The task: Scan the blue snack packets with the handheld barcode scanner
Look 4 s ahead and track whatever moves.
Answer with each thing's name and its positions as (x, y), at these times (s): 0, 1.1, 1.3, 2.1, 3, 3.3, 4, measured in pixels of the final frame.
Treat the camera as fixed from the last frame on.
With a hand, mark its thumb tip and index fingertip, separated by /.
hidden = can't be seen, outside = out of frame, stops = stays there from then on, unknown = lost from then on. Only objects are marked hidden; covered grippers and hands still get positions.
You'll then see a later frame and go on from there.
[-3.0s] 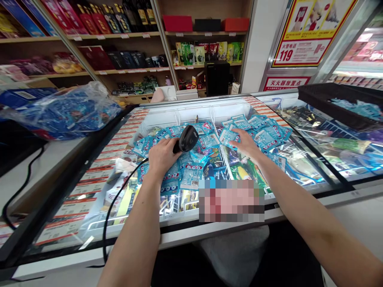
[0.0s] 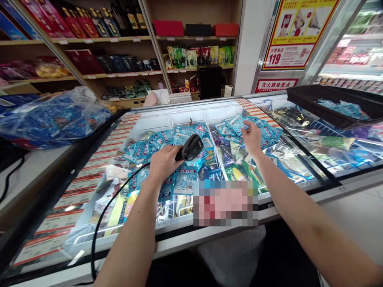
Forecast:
blue snack packet: hidden (205, 145) (209, 145) (217, 143) (215, 143) (215, 143) (216, 140)
right hand: (243, 128)/(243, 122) (213, 156)/(203, 148) (215, 151)/(210, 144) (215, 149)/(224, 140) (216, 151)/(222, 142) (213, 152)/(219, 140) (217, 151)/(222, 135)

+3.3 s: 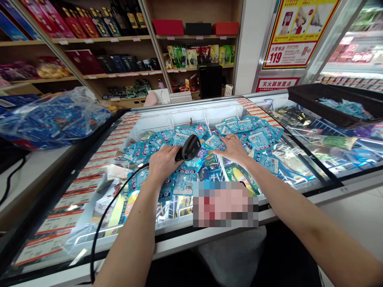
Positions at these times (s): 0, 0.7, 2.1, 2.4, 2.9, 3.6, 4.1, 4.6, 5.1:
black handheld barcode scanner: (190, 148) (190, 148) (195, 153) (195, 153) (196, 153) (184, 145) (178, 143) stops
blue snack packet: (215, 143) (216, 140) (216, 136) (220, 135) (227, 132) (237, 128) (233, 127) hidden hidden
left hand: (183, 157)/(181, 149) (183, 158)/(182, 149) (185, 162)/(188, 152) (185, 162)/(188, 152) (186, 161)/(187, 151) (178, 155)/(176, 145) (173, 154)/(170, 144) stops
right hand: (213, 152)/(219, 140) (217, 151)/(222, 135) (224, 139)/(226, 136) unknown

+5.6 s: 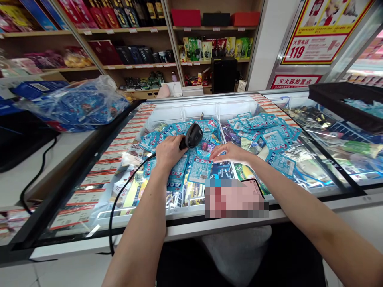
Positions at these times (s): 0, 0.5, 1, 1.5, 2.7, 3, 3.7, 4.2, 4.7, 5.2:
black handheld barcode scanner: (192, 136) (192, 136) (194, 135) (204, 142) (201, 140) (195, 137) (186, 134) stops
blue snack packet: (200, 170) (214, 150) (228, 132) (231, 127) (242, 119) (258, 122) (248, 121) hidden hidden hidden
left hand: (187, 147)/(184, 138) (187, 147)/(184, 138) (188, 146)/(185, 137) (195, 150)/(196, 141) (194, 149)/(193, 140) (189, 147)/(187, 138) (183, 145)/(178, 136) (181, 146)/(177, 136) (183, 147)/(178, 138) (184, 148)/(179, 138)
right hand: (214, 162)/(211, 161) (224, 146)/(220, 143) (236, 134)/(239, 133) (238, 133)/(242, 130) (248, 124)/(254, 122) (256, 121)/(264, 117) (256, 121)/(258, 120) (213, 137)/(210, 129) (215, 140)/(215, 141) (217, 137)/(214, 131)

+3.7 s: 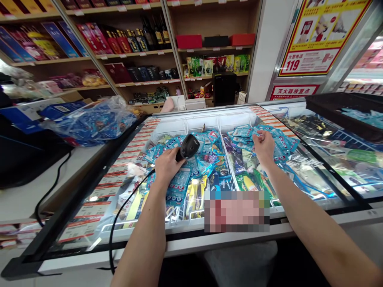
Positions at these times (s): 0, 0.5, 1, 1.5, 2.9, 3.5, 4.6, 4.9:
black handheld barcode scanner: (189, 147) (188, 147) (189, 149) (190, 149) (191, 148) (195, 151) stops
blue snack packet: hidden hidden hidden (212, 148) (223, 153) (227, 139) stops
left hand: (185, 158)/(181, 150) (183, 159)/(180, 150) (185, 160)/(181, 151) (186, 161)/(182, 151) (187, 160)/(183, 150) (189, 161)/(187, 152) stops
right hand: (254, 134)/(257, 132) (214, 150)/(211, 142) (216, 153)/(216, 153) (217, 149)/(215, 144) (223, 154)/(226, 148) (232, 140)/(232, 134) (229, 141)/(227, 134) (232, 138)/(231, 132)

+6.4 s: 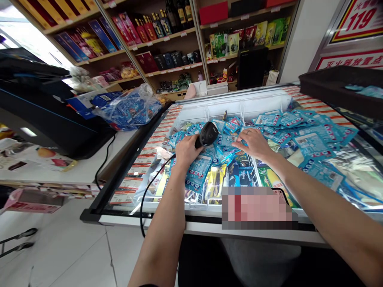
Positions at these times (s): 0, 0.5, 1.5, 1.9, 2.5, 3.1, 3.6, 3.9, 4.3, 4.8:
black handheld barcode scanner: (207, 135) (208, 135) (210, 136) (214, 139) (218, 140) (218, 139) (216, 139) stops
blue snack packet: (228, 141) (234, 137) (249, 127) (247, 122) (244, 126) (245, 125) (259, 121) (260, 123) (259, 124) hidden
blue snack packet: hidden hidden (236, 143) (236, 143) (236, 143) (236, 143) (236, 143) (236, 143) (235, 143) (242, 136)
left hand: (204, 146)/(200, 136) (204, 146)/(200, 137) (205, 147)/(202, 138) (208, 149)/(206, 139) stops
right hand: (233, 146)/(237, 143) (232, 146)/(238, 130) (248, 126)/(256, 117) (249, 126)/(255, 117) (247, 131)/(252, 122) (247, 130)/(253, 119) (260, 125)/(264, 114) (258, 125)/(263, 115) (233, 148)/(234, 135) (242, 135)/(244, 128)

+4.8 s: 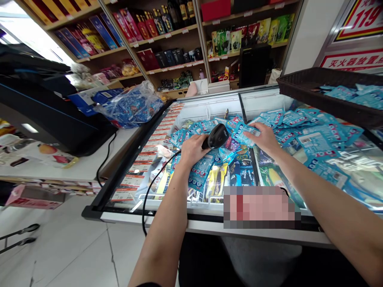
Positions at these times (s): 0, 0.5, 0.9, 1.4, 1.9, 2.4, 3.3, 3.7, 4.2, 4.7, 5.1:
black handheld barcode scanner: (217, 136) (218, 136) (217, 136) (218, 137) (220, 137) (221, 138) (223, 138) (213, 132) (198, 128) (200, 131) (203, 132)
blue snack packet: (245, 134) (255, 125) (258, 124) (258, 116) (249, 121) (247, 123) (247, 124) (251, 125) stops
blue snack packet: hidden hidden hidden hidden hidden hidden hidden hidden (211, 152) (211, 152) (219, 152)
left hand: (211, 147)/(209, 137) (211, 147)/(210, 137) (211, 147)/(210, 137) (212, 147)/(210, 138) (213, 148)/(212, 139) (214, 149)/(213, 139) (216, 148)/(215, 139) (207, 144)/(204, 134) (196, 141)/(190, 131) (197, 144)/(192, 134) (199, 144)/(195, 134)
right hand: (245, 133)/(247, 127) (257, 123)/(263, 110) (262, 119)/(265, 118) (261, 121)/(264, 117) (255, 125)/(255, 123) (252, 126)/(254, 125) (252, 126)/(254, 123) (260, 124)/(263, 115) (241, 139)/(232, 134) (229, 162)/(221, 159) (229, 157)/(228, 145)

